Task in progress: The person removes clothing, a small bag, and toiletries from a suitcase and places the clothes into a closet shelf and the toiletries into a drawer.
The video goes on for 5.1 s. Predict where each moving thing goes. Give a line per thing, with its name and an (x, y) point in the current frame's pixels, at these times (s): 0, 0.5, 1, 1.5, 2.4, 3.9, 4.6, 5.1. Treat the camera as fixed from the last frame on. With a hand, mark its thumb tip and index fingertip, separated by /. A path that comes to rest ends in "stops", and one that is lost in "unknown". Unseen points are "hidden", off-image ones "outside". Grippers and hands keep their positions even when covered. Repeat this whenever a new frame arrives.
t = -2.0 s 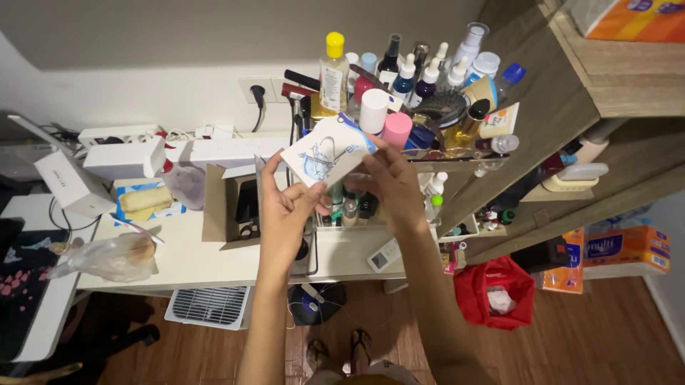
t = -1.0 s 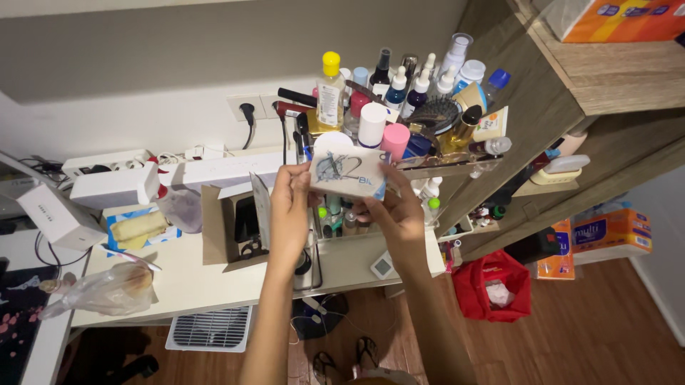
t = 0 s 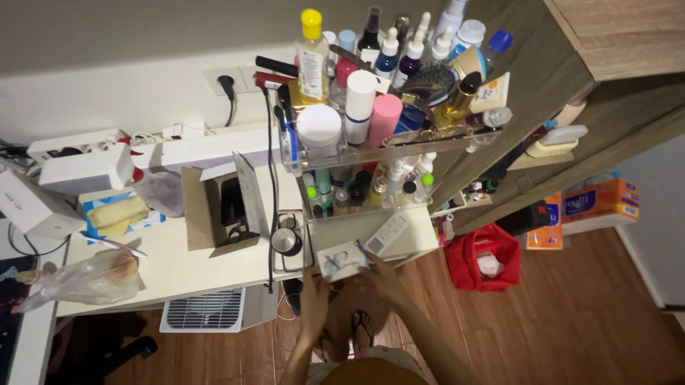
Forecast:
small white and blue box: (342, 260) (339, 234) (334, 173) (353, 120) stops
left hand: (327, 279)/(319, 269) (334, 238)/(319, 229) (332, 181)/(311, 171) (310, 234)/(301, 224) outside outside outside outside
right hand: (362, 269)/(363, 253) (352, 243)/(353, 230) (343, 195)/(356, 169) (340, 209)/(339, 195) (342, 320)/(329, 322) outside outside outside

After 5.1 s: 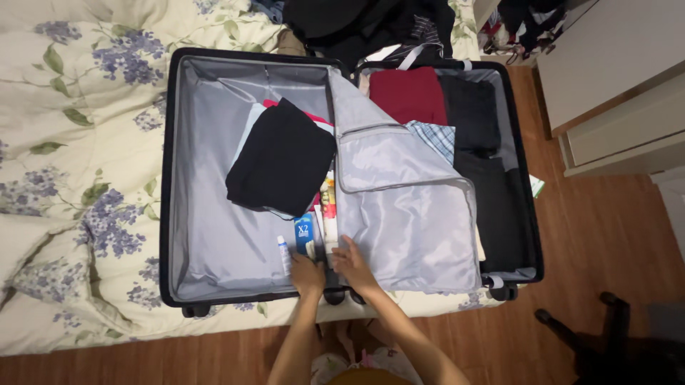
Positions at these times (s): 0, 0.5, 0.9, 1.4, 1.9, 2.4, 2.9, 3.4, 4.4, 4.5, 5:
tall blue X2 box: (306, 238) (322, 253) (352, 275) (424, 384) outside outside outside outside outside stops
left hand: (321, 262)/(298, 257) (333, 288)/(311, 263) (343, 311)/(327, 276) (392, 364)/(402, 334) outside outside outside outside outside outside outside
right hand: (337, 261)/(343, 237) (330, 253)/(344, 230) (365, 263)/(374, 246) (436, 355)/(443, 332) outside outside outside outside outside outside outside

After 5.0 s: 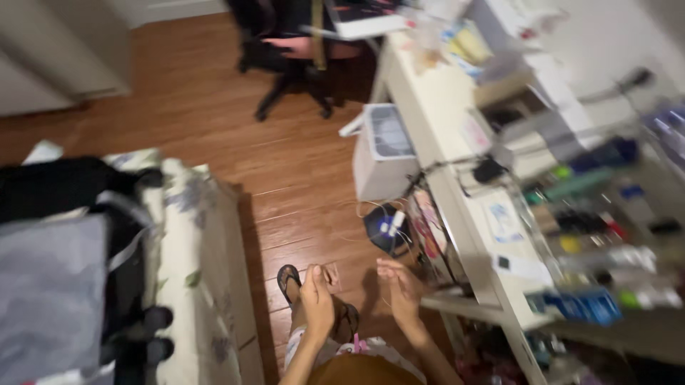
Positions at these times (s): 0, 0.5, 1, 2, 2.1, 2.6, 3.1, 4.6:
left hand: (316, 267)/(329, 280) (204, 321)/(222, 331) (115, 302)/(136, 312) (94, 208)/(79, 229) (93, 201)/(80, 225) (65, 199)/(31, 223) (23, 199)/outside outside
right hand: (389, 270)/(384, 266) (267, 277)/(257, 277) (182, 268)/(176, 273) (145, 147)/(138, 151) (148, 130)/(142, 135) (95, 117)/(89, 122) (6, 117)/(3, 126) outside

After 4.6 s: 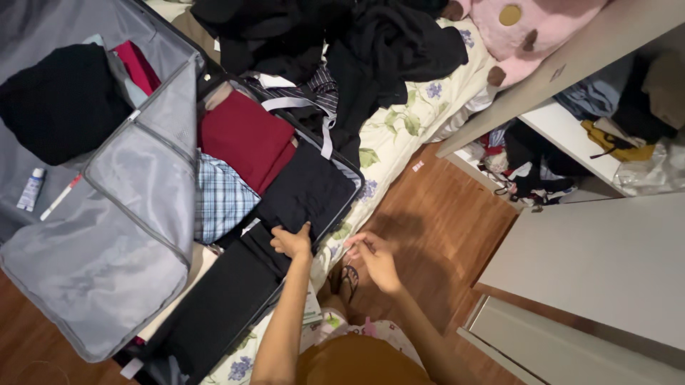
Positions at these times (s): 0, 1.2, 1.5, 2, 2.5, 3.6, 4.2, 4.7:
folded plain black garment: (306, 195) (319, 192) (338, 185) (364, 183) (424, 231) outside outside outside
left hand: (309, 223)/(278, 226) (317, 190)/(302, 184) (344, 180)/(322, 163) (331, 190)/(320, 179) (384, 220)/(382, 204) outside outside outside
right hand: (358, 240)/(348, 241) (354, 166)/(347, 159) (364, 154)/(346, 157) (402, 172)/(399, 150) (485, 275)/(472, 221) outside/(660, 343) outside outside

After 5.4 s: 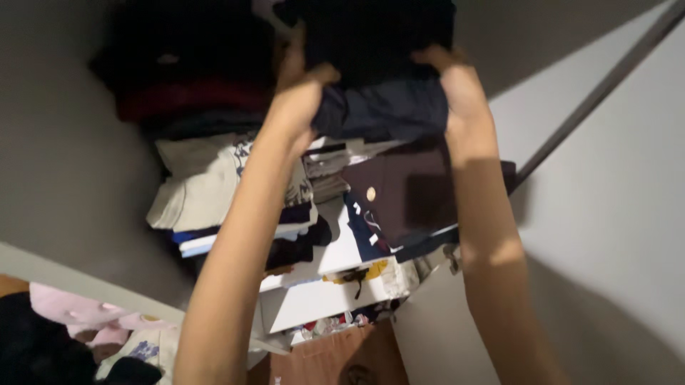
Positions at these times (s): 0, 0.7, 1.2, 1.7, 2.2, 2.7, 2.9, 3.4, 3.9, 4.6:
folded plain black garment: (377, 64) (348, 72) (371, 82) (371, 82) hidden hidden hidden hidden hidden hidden
left hand: (331, 78)/(302, 19) (350, 90)/(322, 67) (340, 249)/(322, 234) outside outside outside outside outside outside outside
right hand: (421, 54)/(419, 42) (371, 85)/(374, 48) (373, 228)/(365, 210) (249, 369)/(240, 369) outside outside outside outside outside outside

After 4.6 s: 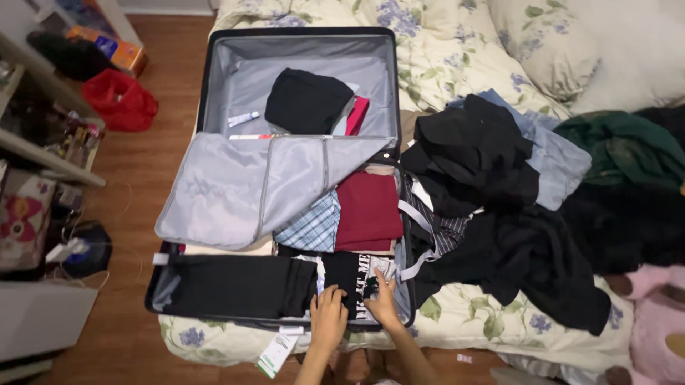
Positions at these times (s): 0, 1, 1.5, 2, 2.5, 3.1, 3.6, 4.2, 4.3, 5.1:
black T-shirt with white print: (358, 286) (358, 294) (354, 269) (387, 293) outside outside outside outside outside outside
left hand: (342, 306)/(342, 292) (350, 293)/(352, 275) (318, 240)/(321, 228) (351, 291)/(357, 267) (442, 382)/(453, 354) outside outside outside outside outside
right hand: (365, 301)/(376, 266) (385, 317)/(375, 279) (393, 278)/(394, 259) (431, 309)/(436, 282) outside outside outside outside outside outside

